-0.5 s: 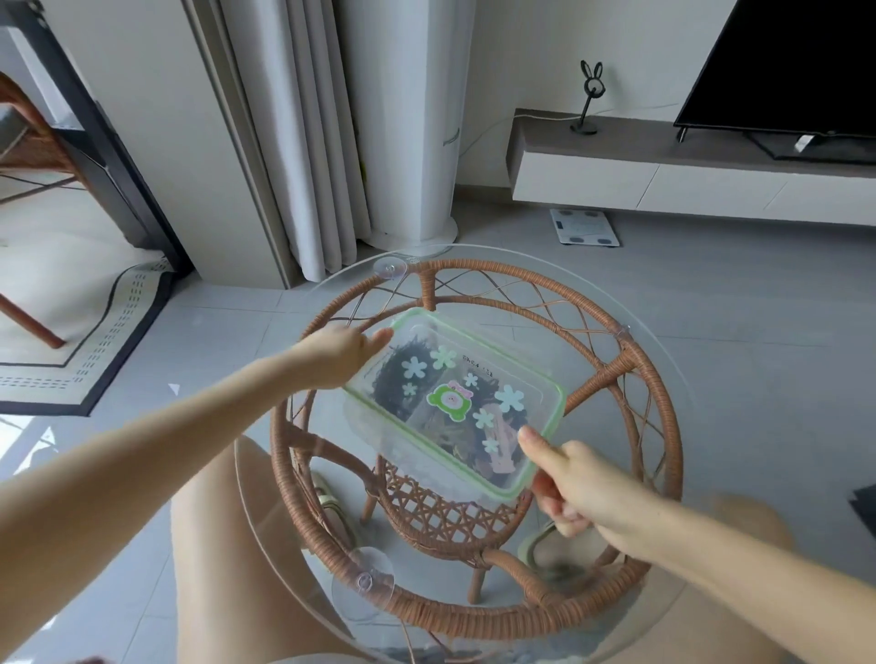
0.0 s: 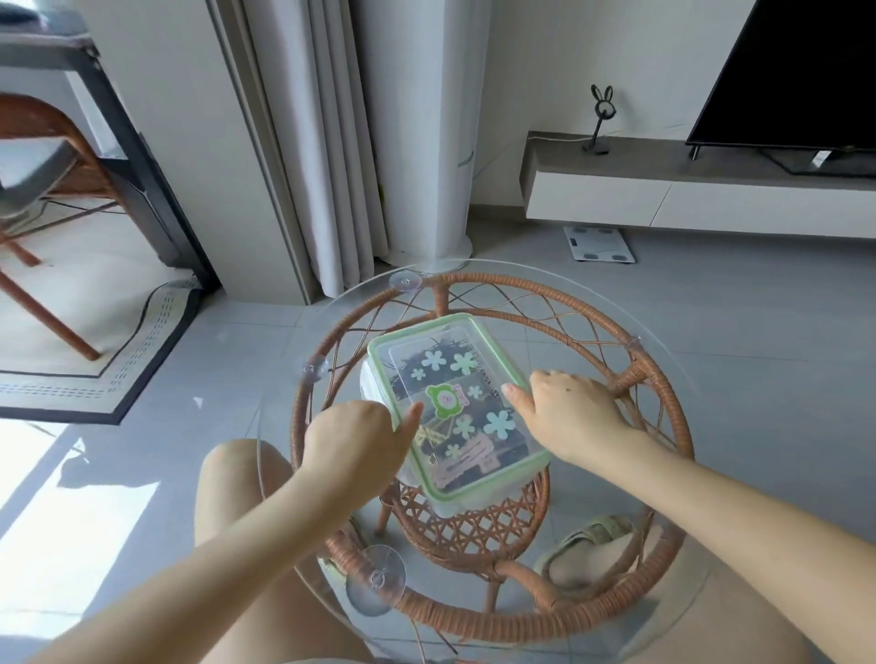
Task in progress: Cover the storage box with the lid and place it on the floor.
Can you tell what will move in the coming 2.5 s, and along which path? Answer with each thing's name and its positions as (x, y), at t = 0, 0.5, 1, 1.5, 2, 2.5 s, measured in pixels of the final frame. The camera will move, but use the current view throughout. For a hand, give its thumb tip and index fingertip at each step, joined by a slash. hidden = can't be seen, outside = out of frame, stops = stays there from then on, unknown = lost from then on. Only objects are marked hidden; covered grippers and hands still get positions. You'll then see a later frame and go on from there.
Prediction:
clear storage box with green-rimmed floral lid: (456, 411) (458, 407) (359, 362) (138, 354) (309, 407) (433, 415)
left hand: (419, 400)/(372, 453) (402, 384)/(395, 453) (321, 400)/(317, 377) (71, 387)/(89, 382) (262, 408)/(268, 409) (393, 400)/(402, 404)
right hand: (503, 380)/(535, 394) (502, 376)/(539, 416) (377, 388)/(361, 429) (461, 338)/(470, 340) (507, 356)/(510, 341) (502, 353)/(509, 339)

